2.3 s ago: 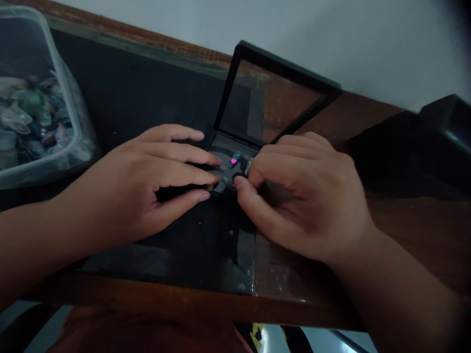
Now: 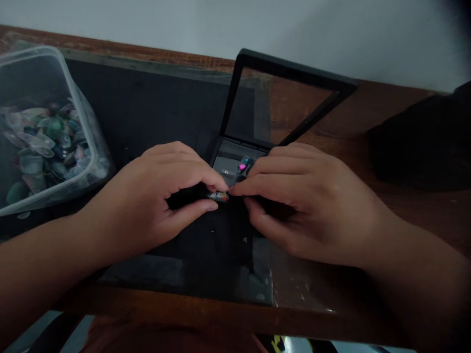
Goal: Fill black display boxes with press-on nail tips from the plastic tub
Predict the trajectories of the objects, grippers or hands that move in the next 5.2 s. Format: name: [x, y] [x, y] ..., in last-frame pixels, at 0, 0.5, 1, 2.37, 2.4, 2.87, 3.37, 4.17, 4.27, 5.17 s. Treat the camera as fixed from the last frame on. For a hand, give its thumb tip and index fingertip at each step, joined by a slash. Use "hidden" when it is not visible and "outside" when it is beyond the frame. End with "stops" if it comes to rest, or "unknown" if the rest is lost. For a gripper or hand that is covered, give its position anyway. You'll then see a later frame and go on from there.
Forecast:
orange and white patterned nail tip: [217, 196] [222, 197] [227, 195] [254, 197] [255, 197] [262, 202] [255, 203] [270, 196] [273, 189] [240, 195]
left hand: [218, 194]/[224, 190] [212, 187]/[221, 190] [213, 187]/[221, 188] [214, 196]/[225, 197] [215, 196]/[225, 197] [223, 200]/[227, 186] [220, 198]/[232, 169] [227, 216]/[244, 168] [228, 220]/[244, 169] [222, 204]/[230, 172]
right hand: [252, 197]/[236, 202] [239, 205]/[232, 204] [236, 195]/[234, 203] [268, 191]/[271, 202] [267, 190]/[268, 202] [264, 189]/[255, 200] [261, 198]/[257, 201] [284, 194]/[276, 200] [289, 192]/[282, 199] [250, 209]/[242, 201]

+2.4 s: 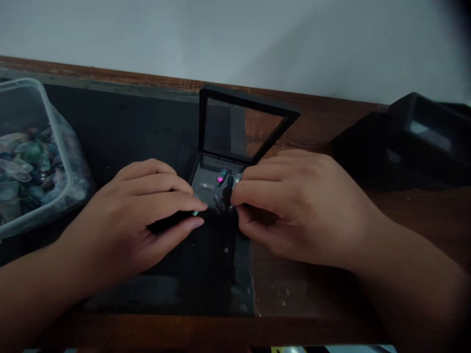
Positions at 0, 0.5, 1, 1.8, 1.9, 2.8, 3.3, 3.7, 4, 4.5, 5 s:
orange and white patterned nail tip: [233, 208] [238, 212] [232, 214] [244, 207] [245, 201] [219, 207] [219, 206] [219, 208] [223, 210] [227, 208] [230, 206]
mint green nail tip: [197, 212] [196, 208] [196, 206] [196, 206] [196, 206] [196, 206] [196, 206] [196, 206] [196, 206] [204, 208] [205, 205]
clear glitter nail tip: [207, 186] [207, 186] [208, 179] hidden hidden hidden [197, 176] stops
left hand: [194, 210]/[205, 210] [202, 213]/[207, 199] [200, 211]/[211, 183] [207, 228]/[221, 181] [209, 232]/[222, 182] [202, 217]/[208, 186] [201, 214]/[205, 172] [198, 214]/[205, 172] [195, 211]/[201, 173] [191, 210]/[192, 207] [200, 206]/[193, 213]
right hand: [243, 201]/[245, 212] [239, 201]/[233, 211] [236, 209]/[235, 212] [255, 205]/[248, 210] [259, 202]/[252, 210] [228, 220]/[222, 213] [220, 215]/[223, 208] [225, 212]/[220, 207] [226, 217]/[223, 213] [232, 207]/[233, 207] [231, 214]/[230, 207]

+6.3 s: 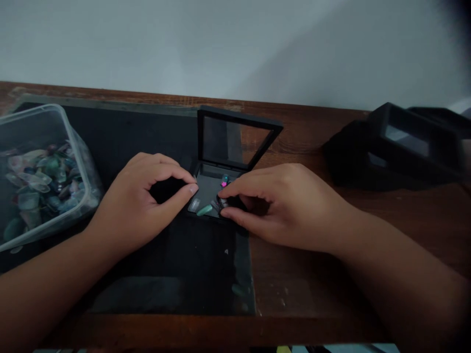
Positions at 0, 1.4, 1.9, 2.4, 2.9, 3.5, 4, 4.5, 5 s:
clear glitter nail tip: hidden [204, 194] [208, 208] hidden hidden hidden [206, 204] [206, 212] [204, 224]
left hand: [189, 184]/[190, 185] [196, 196]/[202, 199] [207, 214]/[206, 224] [208, 213]/[213, 218] [192, 208]/[207, 218] [188, 201]/[199, 188] [200, 207]/[203, 206] [194, 209]/[196, 197] [202, 217]/[211, 188]
right hand: [228, 211]/[220, 202] [218, 209]/[218, 200] [218, 207]/[210, 212] [216, 215]/[213, 222] [223, 216]/[205, 237] [241, 145]/[259, 155] [193, 228]/[216, 211] [195, 245]/[209, 225] [198, 242]/[200, 233]

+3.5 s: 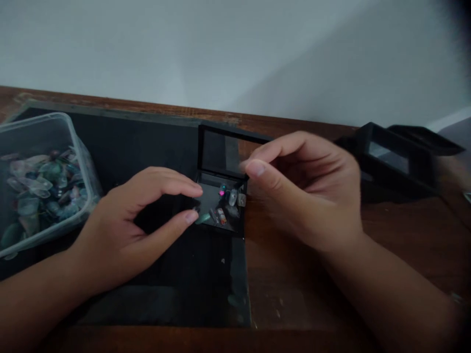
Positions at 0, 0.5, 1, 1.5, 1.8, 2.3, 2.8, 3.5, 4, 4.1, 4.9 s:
clear glitter nail tip: hidden [206, 215] [205, 223] [204, 234] [218, 197] [208, 187] [210, 182] stops
left hand: [188, 211]/[198, 198] [199, 218]/[202, 217] [193, 219]/[197, 208] [201, 227]/[210, 201] [187, 200]/[193, 184] [187, 217]/[194, 206] [184, 213]/[190, 196] [185, 216]/[191, 203] [192, 217]/[194, 218] [193, 216]/[195, 221] [203, 214]/[201, 208]
right hand: [239, 162]/[255, 171] [193, 239]/[214, 222] [194, 255]/[208, 236] [197, 251]/[199, 243] [206, 208]/[215, 197] [202, 194]/[210, 185] [243, 202]/[247, 193] [241, 201]/[236, 193] [230, 218]/[225, 199] [229, 223]/[220, 212] [223, 220]/[216, 221]

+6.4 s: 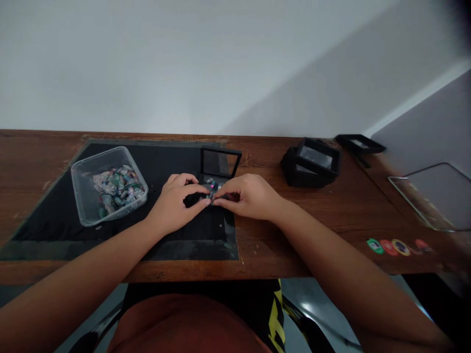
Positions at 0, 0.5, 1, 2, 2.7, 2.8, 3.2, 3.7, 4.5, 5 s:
pale green translucent nail tip: hidden hidden hidden hidden hidden hidden hidden hidden [200, 175] [214, 187]
left hand: [207, 199]/[209, 194] [206, 200]/[208, 195] [205, 197]/[209, 192] [204, 194]/[205, 178] [121, 188]/[109, 185] [123, 188]/[113, 184] [117, 178]/[116, 175] [122, 175]/[120, 173] [200, 180]/[197, 179] [214, 191]/[213, 186]
right hand: [215, 202]/[213, 200] [211, 203]/[210, 202] [213, 205]/[210, 202] [211, 202]/[214, 197] [214, 195]/[212, 196] [212, 198]/[212, 200] [214, 196]/[214, 199] [214, 194]/[215, 200] [212, 196]/[211, 186] [219, 190]/[212, 185]

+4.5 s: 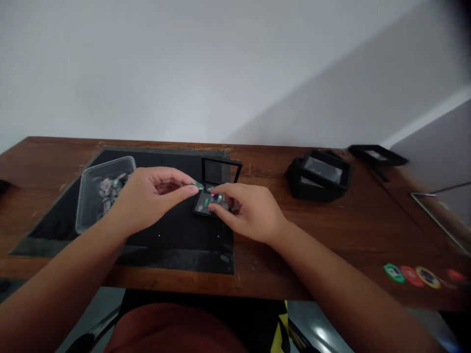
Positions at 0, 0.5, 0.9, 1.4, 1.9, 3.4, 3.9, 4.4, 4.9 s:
pale green translucent nail tip: [197, 185] [212, 197] [210, 199] [209, 197] [210, 198] [214, 200] [214, 203] [216, 197] [215, 195]
dark green nail tip: hidden [219, 198] [215, 200] [224, 196] [224, 206] hidden hidden hidden [223, 203]
left hand: [197, 190]/[195, 189] [212, 201]/[211, 196] [211, 203]/[208, 198] [205, 195]/[208, 193] [206, 195]/[205, 201] [206, 201]/[211, 202] [210, 201]/[211, 204] [207, 198]/[207, 199] [206, 194]/[208, 195]
right hand: [211, 206]/[210, 195] [216, 200]/[211, 195] [215, 202]/[212, 203] [219, 201]/[226, 206] [224, 207]/[231, 215] [216, 203]/[215, 203] [218, 202]/[212, 205] [221, 196]/[220, 202] [219, 194]/[219, 199]

